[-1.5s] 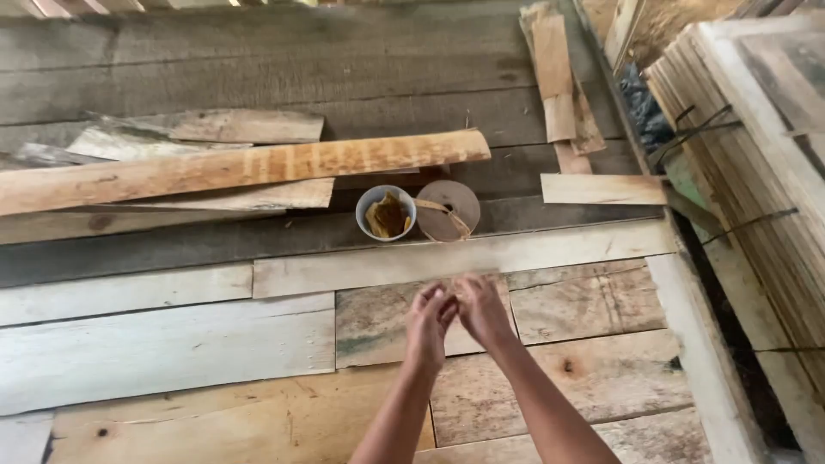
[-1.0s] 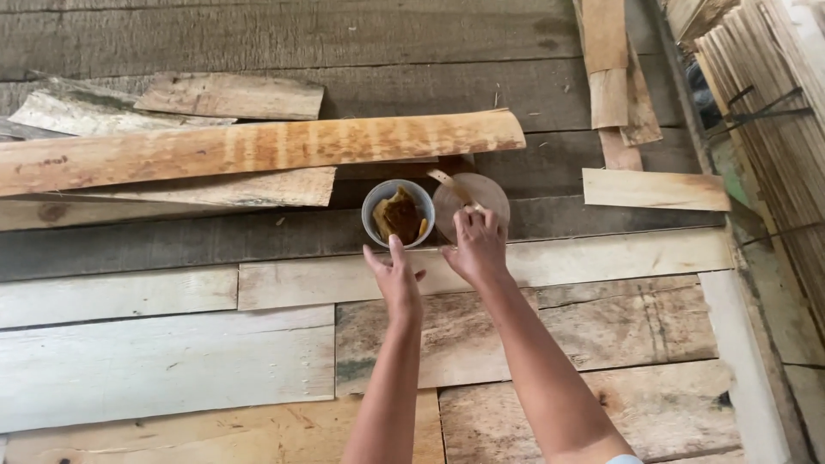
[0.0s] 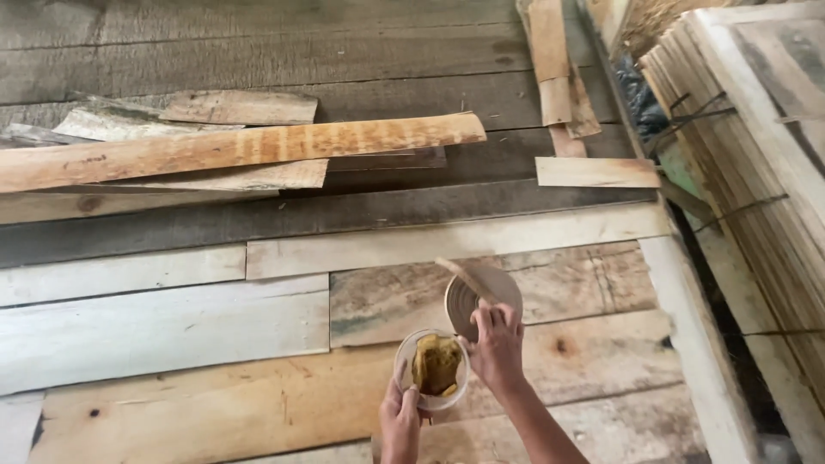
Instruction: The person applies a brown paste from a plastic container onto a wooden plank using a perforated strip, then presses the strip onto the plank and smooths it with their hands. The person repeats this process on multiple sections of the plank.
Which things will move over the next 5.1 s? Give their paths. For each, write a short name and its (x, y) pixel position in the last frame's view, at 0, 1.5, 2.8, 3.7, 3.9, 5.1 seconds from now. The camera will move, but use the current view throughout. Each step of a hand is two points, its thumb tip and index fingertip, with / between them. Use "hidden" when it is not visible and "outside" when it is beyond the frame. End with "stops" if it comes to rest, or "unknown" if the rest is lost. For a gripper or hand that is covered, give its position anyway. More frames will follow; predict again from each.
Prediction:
clear plastic cup with yellow-brown sponge: (432, 369) (477, 439) stops
roll of brown paper tape: (483, 303) outside outside outside outside outside
short perforated tape strip: (464, 277) (555, 454) outside stops
left hand: (413, 391)/(407, 360) outside outside outside outside outside
right hand: (460, 341)/(474, 319) outside/(560, 460) outside outside outside outside/(579, 436)

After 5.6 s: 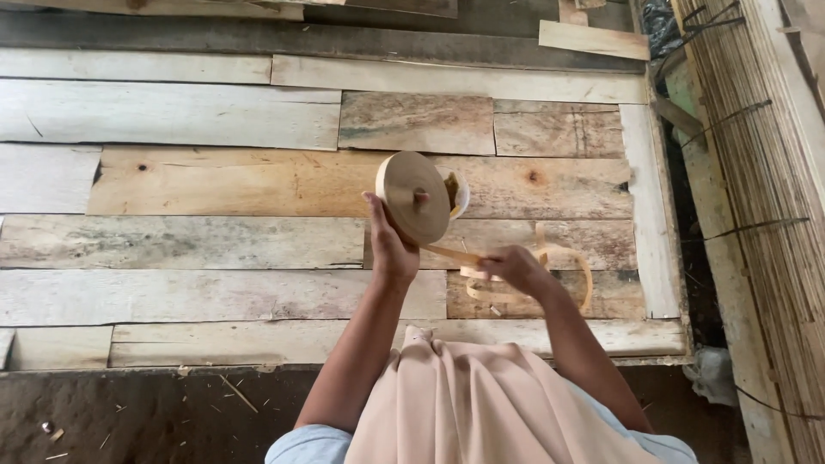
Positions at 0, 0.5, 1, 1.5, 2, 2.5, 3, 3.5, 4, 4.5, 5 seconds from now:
clear plastic cup with yellow-brown sponge: (449, 195) (449, 195) (449, 195) (449, 195) (449, 195) (447, 188) (520, 170) (600, 224) (592, 229) stops
roll of brown paper tape: (415, 197) (424, 193) (419, 192) (428, 207) (434, 214) (422, 248) stops
long perforated tape strip: (516, 268) (539, 257) (540, 255) (533, 257) (529, 257) (502, 273) (502, 273) (514, 262) (551, 277) (532, 271) (521, 283)
left hand: (362, 197)/(397, 179) (371, 194)/(412, 177) (381, 198)/(410, 179) (409, 208)/(424, 198) (378, 209)/(415, 191) (409, 216)/(405, 228) (413, 227)/(395, 224) (561, 295)/(578, 257) (588, 280)/(579, 294) (597, 237)/(596, 252) (591, 240)/(588, 257)
right hand: (480, 269)/(483, 278) (462, 243)/(468, 221) (438, 269)/(447, 254) (442, 260)/(451, 261) (450, 273)/(451, 275) (474, 190)/(489, 185) (535, 192)/(536, 190) (611, 247)/(620, 260) (707, 238)/(700, 231) (662, 224)/(666, 208) (599, 261)/(583, 232)

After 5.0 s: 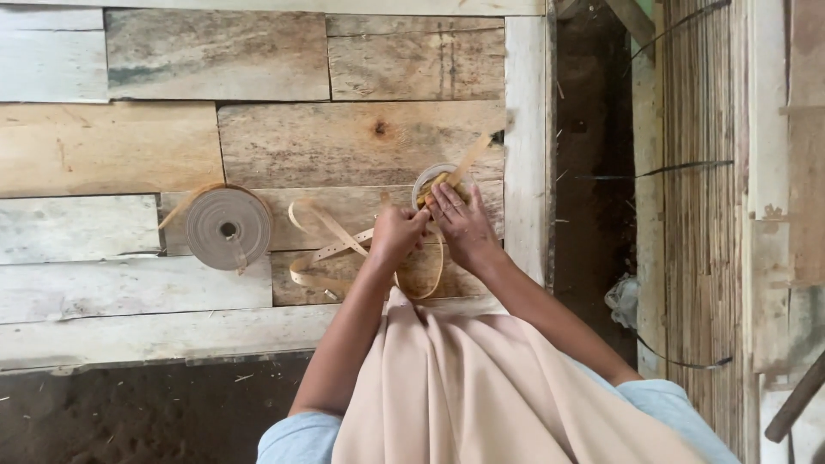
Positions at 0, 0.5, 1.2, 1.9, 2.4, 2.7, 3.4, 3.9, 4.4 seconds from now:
long perforated tape strip: (380, 251) (374, 245) (417, 284) (445, 281) (446, 223) (488, 193) (532, 171) (537, 164) (559, 131)
left hand: (428, 215)/(426, 234) (430, 241)/(443, 255) (496, 296)/(503, 295) (592, 219)/(592, 184) (600, 122)/(614, 103) (536, 76)/(536, 56) (518, 27)/(533, 1) (525, 28)/(539, 2) (530, 30)/(541, 9)
right hand: (449, 234)/(428, 201) (447, 226)/(443, 206) (574, 198)/(564, 200) (766, 117)/(743, 122) (685, 35)/(668, 43) (574, 22)/(567, 33) (531, 17)/(522, 34) (535, 14)/(528, 33) outside

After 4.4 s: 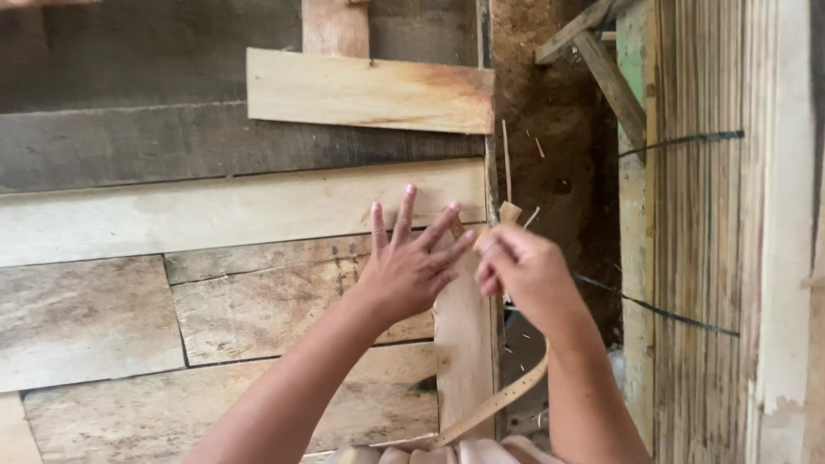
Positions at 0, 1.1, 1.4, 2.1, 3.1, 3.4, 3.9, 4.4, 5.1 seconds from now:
long perforated tape strip: (503, 397) (431, 385) (430, 385) (443, 426) (437, 418) outside outside outside outside
left hand: (457, 274)/(474, 234) (419, 290)/(430, 268) (418, 287)/(432, 275) (419, 295)/(433, 283) (420, 330)/(452, 278) (439, 347)/(457, 302) (456, 369)/(448, 321) outside outside
right hand: (490, 246)/(475, 254) (459, 218)/(471, 216) (464, 210)/(492, 197) (387, 182)/(397, 128) (434, 158)/(454, 103) (491, 270)/(492, 269) (471, 320)/(469, 298) outside outside

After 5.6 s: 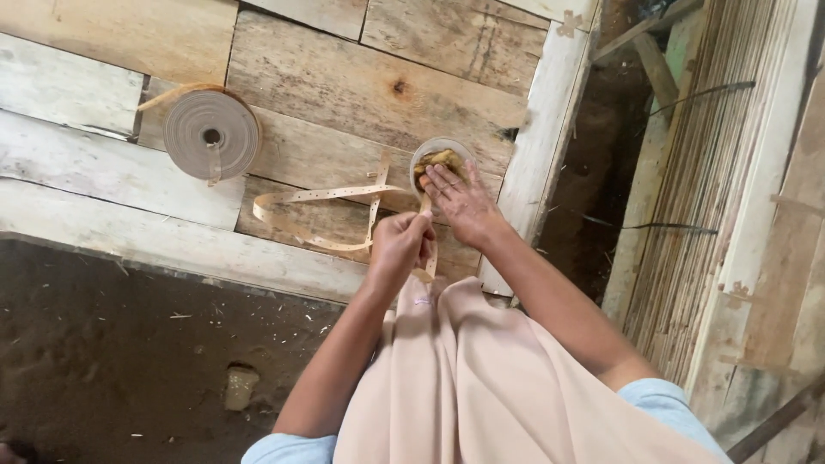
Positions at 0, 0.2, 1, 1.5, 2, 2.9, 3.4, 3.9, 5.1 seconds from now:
long perforated tape strip: (374, 245) (364, 246) (407, 275) (392, 316) (393, 301) (395, 288) (428, 290) (399, 309) (368, 286)
left hand: (430, 217)/(437, 239) (425, 228)/(435, 263) (460, 323)/(447, 325) (468, 308)/(486, 276) (476, 317)/(509, 293) (480, 324)/(507, 304) (501, 320)/(528, 307) (486, 326)/(487, 315) (463, 322)/(463, 303)
right hand: (450, 220)/(425, 185) (448, 220)/(424, 187) (540, 254)/(537, 256) (506, 310)/(500, 312) (502, 312)/(493, 317) (498, 315)/(494, 319) (559, 292)/(553, 290) (527, 295)/(531, 297) (482, 233)/(504, 206)

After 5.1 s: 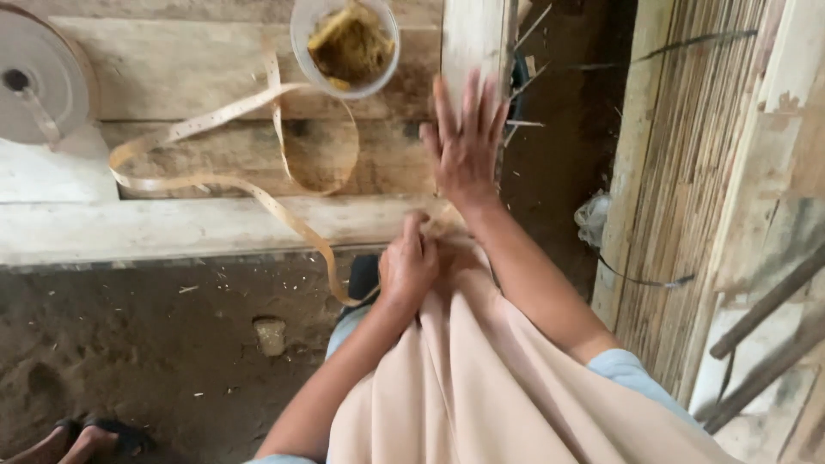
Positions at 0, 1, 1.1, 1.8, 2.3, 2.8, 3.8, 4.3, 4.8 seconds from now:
long perforated tape strip: (303, 229) (295, 212) (297, 212) (308, 225) (275, 265) (289, 137) (328, 97) (315, 85) (231, 90)
left hand: (427, 242)/(425, 220) (438, 267)/(443, 227) (435, 265)/(442, 225) (425, 258)/(429, 212) (416, 223)/(375, 152) (307, 134)/(316, 152) (327, 86)/(334, 111) (323, 74)/(324, 102) (140, 76)/(137, 106)
right hand: (421, 127)/(439, 80) (439, 134)/(447, 104) (465, 120)/(463, 92) (493, 165)/(497, 166) (433, 192)/(438, 179) outside outside (347, 114)/(322, 54) (356, 117)/(329, 55)

